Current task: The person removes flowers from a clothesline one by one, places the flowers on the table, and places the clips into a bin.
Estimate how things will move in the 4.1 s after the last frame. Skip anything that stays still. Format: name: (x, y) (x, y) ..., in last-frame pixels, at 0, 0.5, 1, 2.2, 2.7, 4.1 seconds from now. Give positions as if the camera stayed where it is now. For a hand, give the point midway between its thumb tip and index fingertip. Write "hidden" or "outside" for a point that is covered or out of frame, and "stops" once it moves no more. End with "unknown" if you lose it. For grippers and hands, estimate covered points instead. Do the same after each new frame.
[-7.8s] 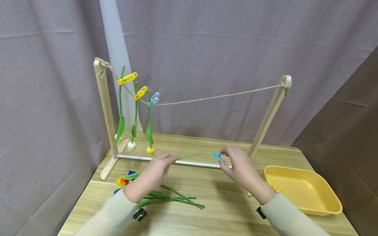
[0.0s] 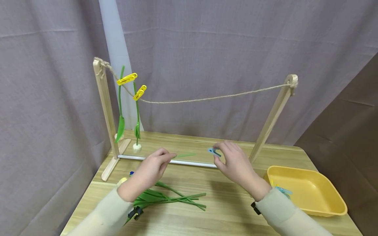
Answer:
pale yellow artificial tulip: (155, 165) (155, 171) (155, 179) (155, 192) (154, 192) (145, 190)
pale blue clothespin: (214, 152) (219, 157) (232, 167) (260, 181) (279, 183) hidden
left hand: (180, 157) (181, 164) (184, 172) (184, 192) (185, 194) (182, 182)
right hand: (220, 151) (225, 158) (238, 166) (265, 181) (284, 183) (259, 173)

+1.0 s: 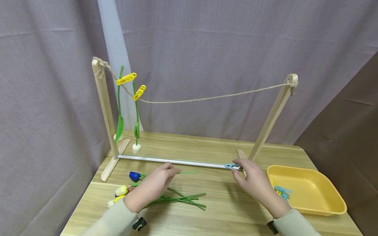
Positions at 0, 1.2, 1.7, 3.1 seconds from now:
pale yellow artificial tulip: (155, 179) (155, 192) (154, 192) (144, 190)
pale blue clothespin: (232, 167) (260, 181) (279, 183) hidden
left hand: (184, 172) (184, 192) (185, 194) (182, 182)
right hand: (238, 166) (265, 181) (284, 182) (259, 173)

